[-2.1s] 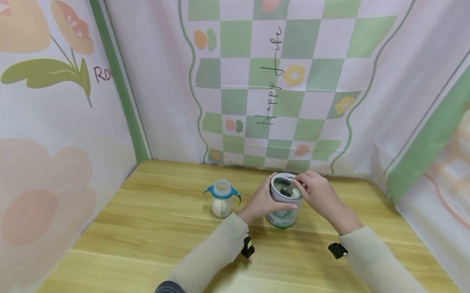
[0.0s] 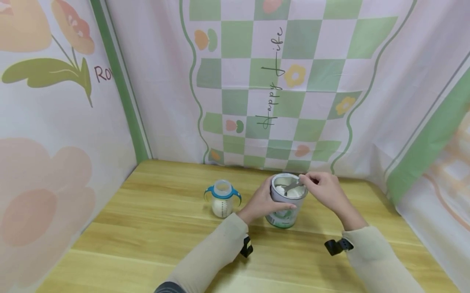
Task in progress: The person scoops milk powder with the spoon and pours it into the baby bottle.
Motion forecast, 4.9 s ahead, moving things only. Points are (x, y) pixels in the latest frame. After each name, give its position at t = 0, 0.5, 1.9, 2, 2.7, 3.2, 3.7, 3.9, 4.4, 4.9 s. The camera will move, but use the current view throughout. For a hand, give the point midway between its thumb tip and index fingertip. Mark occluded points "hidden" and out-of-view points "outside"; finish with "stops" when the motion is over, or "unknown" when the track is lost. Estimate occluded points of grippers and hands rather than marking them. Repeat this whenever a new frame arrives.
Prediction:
metal measuring spoon: (291, 186) (294, 184) (297, 182) (297, 181) (289, 174) (280, 172) (263, 169) (256, 168) (243, 169) (236, 173)
left hand: (298, 189) (298, 189) (296, 189) (297, 189) (289, 183) (277, 177) (260, 173) (253, 172) (236, 179) (236, 187)
right hand: (314, 183) (316, 182) (322, 179) (322, 178) (316, 173) (306, 170) (289, 167) (282, 166) (266, 165) (257, 169)

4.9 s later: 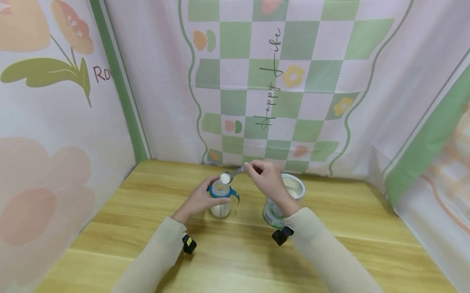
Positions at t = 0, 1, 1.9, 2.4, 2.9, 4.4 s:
metal measuring spoon: (234, 173) (227, 184) (224, 185) (228, 179) (234, 175) (283, 171)
left hand: (235, 187) (234, 190) (235, 190) (234, 189) (234, 189) (254, 179)
right hand: (255, 169) (240, 186) (239, 190) (244, 182) (254, 172) (307, 165)

